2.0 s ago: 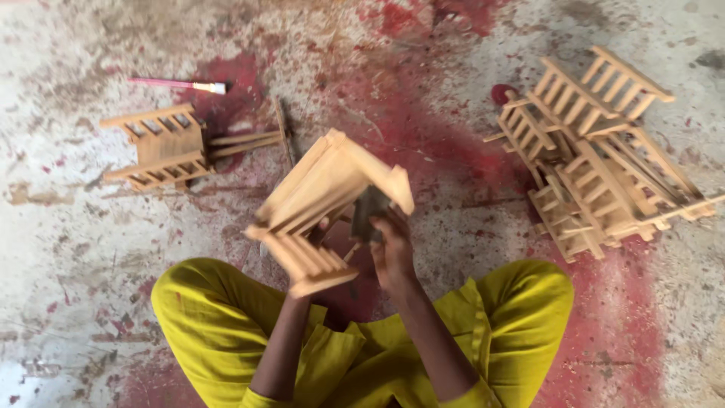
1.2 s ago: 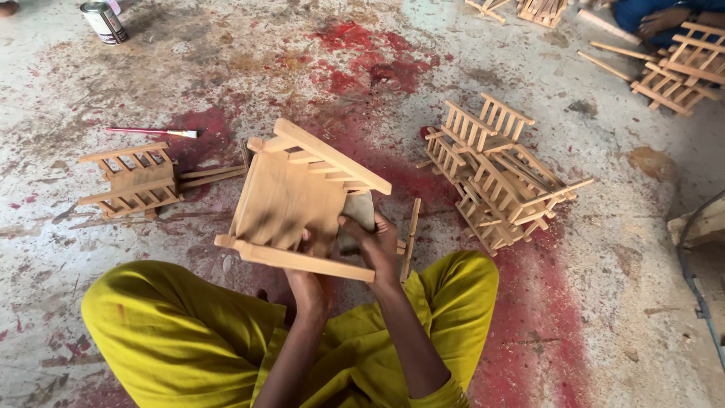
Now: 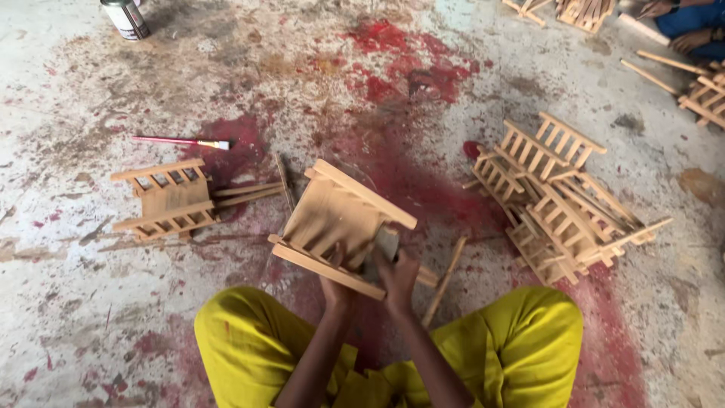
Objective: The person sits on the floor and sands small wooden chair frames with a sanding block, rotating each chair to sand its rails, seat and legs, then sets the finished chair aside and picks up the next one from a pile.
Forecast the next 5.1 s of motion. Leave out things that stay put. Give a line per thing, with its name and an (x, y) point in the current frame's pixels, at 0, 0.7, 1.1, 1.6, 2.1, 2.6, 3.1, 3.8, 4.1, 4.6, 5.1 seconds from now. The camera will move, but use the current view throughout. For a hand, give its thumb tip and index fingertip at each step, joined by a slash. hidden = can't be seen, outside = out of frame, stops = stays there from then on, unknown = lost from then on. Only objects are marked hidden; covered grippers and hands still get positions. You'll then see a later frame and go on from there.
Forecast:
small wooden cart frame with slatted sides: (338, 227) (346, 235) (351, 236) (341, 228) (350, 227) (348, 227) (333, 225) (349, 210) (363, 200) (392, 195) (393, 203)
folded grey sandpaper block: (383, 249) (365, 247) (364, 236) (341, 235) (343, 225) (333, 186) (324, 218) (346, 203) (356, 207) (381, 198) (379, 203)
left hand: (340, 239)/(337, 234) (337, 255)/(345, 248) (338, 253)/(352, 251) (315, 250)/(323, 241) (324, 252)/(327, 239) (327, 253)/(333, 244) (326, 252)/(321, 245) (350, 249)/(352, 238) (356, 254)/(352, 229) (363, 227)/(341, 186) (365, 224)/(366, 202)
right hand: (377, 240)/(386, 236) (374, 236)/(368, 239) (360, 255)/(365, 226) (342, 257)/(330, 240) (337, 246)/(329, 222) (336, 239)/(327, 207) (327, 247)/(318, 219) (366, 233)/(348, 216) (360, 255)/(358, 222) (371, 250)/(371, 247) (384, 221)/(393, 197)

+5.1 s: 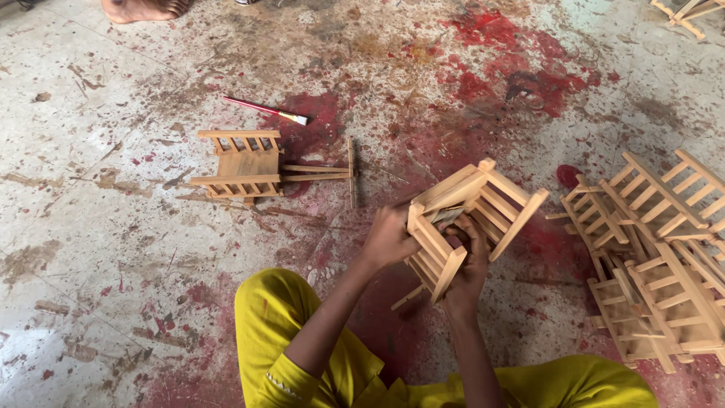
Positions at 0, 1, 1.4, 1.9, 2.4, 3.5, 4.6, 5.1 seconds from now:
small wooden cart frame with slatted sides: (462, 221) (471, 247) (467, 256) (463, 255) (471, 250) (470, 262) (479, 267) (484, 275)
folded grey sandpaper block: (446, 218) (492, 219) (469, 221) (471, 215) hidden (473, 223) (455, 226) (464, 234)
left hand: (425, 235)/(431, 211) (447, 255)/(444, 237) (453, 261)/(455, 240) (451, 259)/(452, 234) (450, 261)/(453, 236) (460, 258)/(460, 238) (449, 271)/(451, 246) (457, 273)/(461, 247)
right hand: (447, 239)/(464, 214) (519, 232)/(501, 205) (498, 212)/(479, 194) (487, 231)/(460, 205) (490, 215)/(465, 207) (503, 243)/(472, 193) (491, 260)/(456, 224) (503, 257)/(448, 228)

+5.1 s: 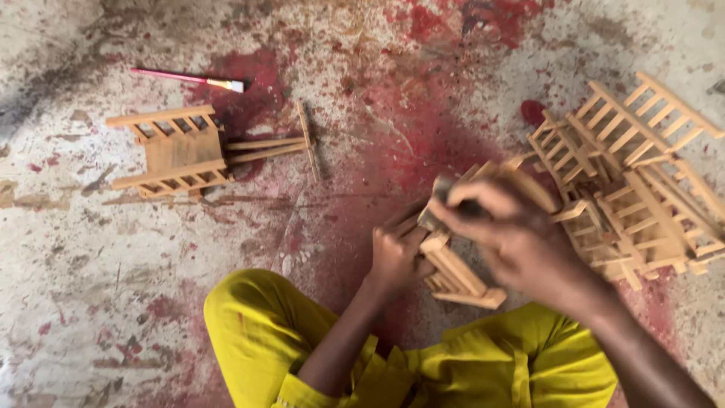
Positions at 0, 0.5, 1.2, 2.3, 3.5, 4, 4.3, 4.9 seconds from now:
small wooden cart frame with slatted sides: (470, 238) (451, 227) (458, 224) (451, 237) (418, 206) (402, 197) (405, 198) (382, 201)
folded grey sandpaper block: (447, 202) (470, 174) (500, 218) (541, 214) (504, 205) (463, 223) (489, 185) (465, 233)
left hand: (441, 239)/(442, 212) (438, 231)/(431, 207) (438, 231)/(432, 213) (415, 244)/(416, 218) (396, 219)/(385, 219) (379, 211)/(371, 205) (384, 214)/(373, 212) (365, 216)/(357, 205)
right hand: (490, 219)/(431, 199) (484, 221)/(450, 177) (519, 236)/(505, 215) (550, 221)/(536, 214) (513, 230)/(528, 205) (468, 225)/(490, 193) (471, 221)/(486, 194) (466, 229)/(477, 205)

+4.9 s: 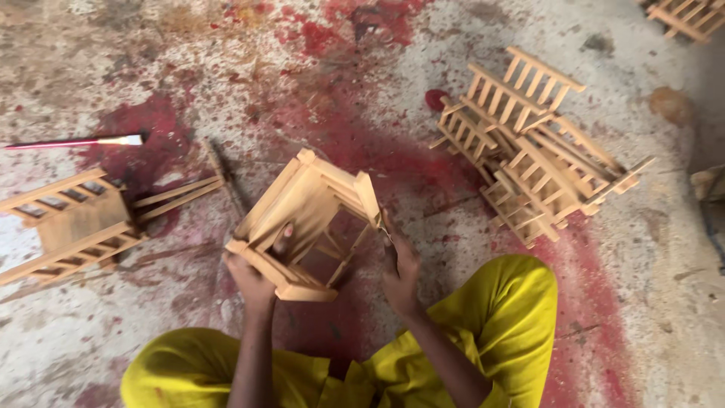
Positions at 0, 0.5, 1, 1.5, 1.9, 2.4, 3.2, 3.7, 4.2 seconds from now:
small wooden cart frame with slatted sides: (304, 221) (319, 219) (328, 221) (333, 218) (342, 216) (362, 202) (363, 196) (407, 199) (371, 195)
folded grey sandpaper block: (385, 232) (404, 218) (414, 200) (417, 209) (452, 186) (400, 227) (406, 272) (453, 233) (430, 238)
left hand: (289, 240)/(280, 232) (296, 242)/(287, 249) (313, 240)/(300, 236) (319, 233)/(308, 234) (326, 236)/(316, 233) (349, 265)/(329, 212) (355, 232)/(344, 211) (390, 233)/(374, 205) (382, 258)/(349, 223)
right hand: (385, 228)/(389, 203) (398, 214)/(393, 210) (411, 211)/(410, 203) (410, 211)/(410, 208) (458, 203)/(467, 192) (416, 247)/(421, 234) (407, 269)/(413, 245) (444, 264)/(457, 237) (418, 234)/(420, 215)

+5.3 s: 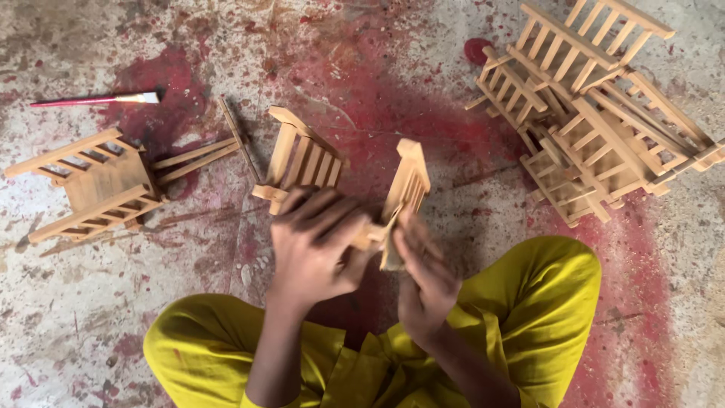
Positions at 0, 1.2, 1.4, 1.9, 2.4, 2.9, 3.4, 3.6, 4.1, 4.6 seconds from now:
small wooden cart frame with slatted sides: (346, 198) (319, 198) (316, 195) (317, 196) (307, 191) (307, 191) (315, 191) (312, 186) (317, 180) (322, 187)
folded grey sandpaper block: (392, 240) (370, 227) (374, 214) (385, 190) (383, 223) (393, 238) (391, 227) (391, 229) (385, 223) (378, 220)
left hand: (371, 232)/(367, 226) (336, 232)/(327, 221) (335, 231)/(323, 220) (331, 227)/(318, 218) (334, 219)/(306, 216) (335, 219)/(312, 216) (334, 222)/(323, 215) (330, 217)/(322, 209) (317, 230)/(322, 202) (322, 231)/(332, 208)
right hand: (415, 237)/(404, 213) (404, 211)/(386, 206) (396, 207)/(382, 200) (410, 202)/(385, 192) (407, 221)/(388, 215) (406, 240)/(393, 226) (407, 227)/(395, 219) (405, 220)/(383, 221) (400, 212)/(385, 219) (402, 221)/(388, 219)

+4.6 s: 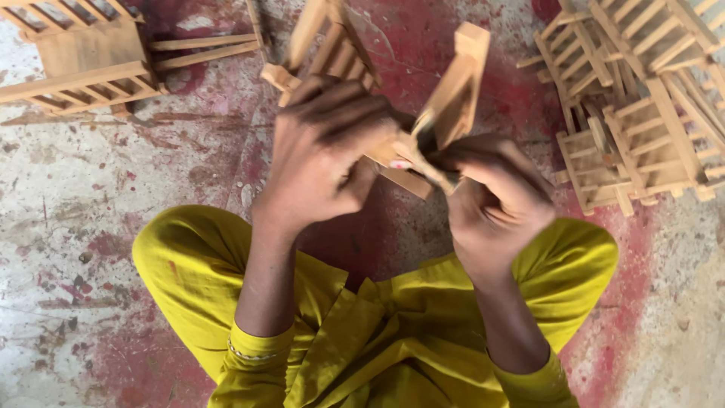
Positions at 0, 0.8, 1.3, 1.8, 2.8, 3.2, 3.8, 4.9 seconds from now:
small wooden cart frame with slatted sides: (379, 108) (389, 119) (358, 107) (345, 104) (330, 134) (339, 138) (339, 149) (391, 178)
folded grey sandpaper block: (431, 161) (448, 172) (408, 156) (402, 171) (437, 199) (394, 144) (383, 165) hidden
left hand: (365, 160)/(388, 135) (378, 171)/(397, 142) (342, 151)/(355, 136) (305, 144)/(327, 126) (281, 145)/(268, 140) (332, 170)/(307, 151) (336, 173)/(306, 154) (402, 239)/(412, 209)
right hand: (456, 168)/(446, 161) (473, 175)/(473, 161) (440, 149)/(431, 147) (414, 149)/(417, 157) (438, 199)/(436, 185) (395, 160)/(393, 142) (387, 173)/(390, 182) (437, 168)/(420, 166)

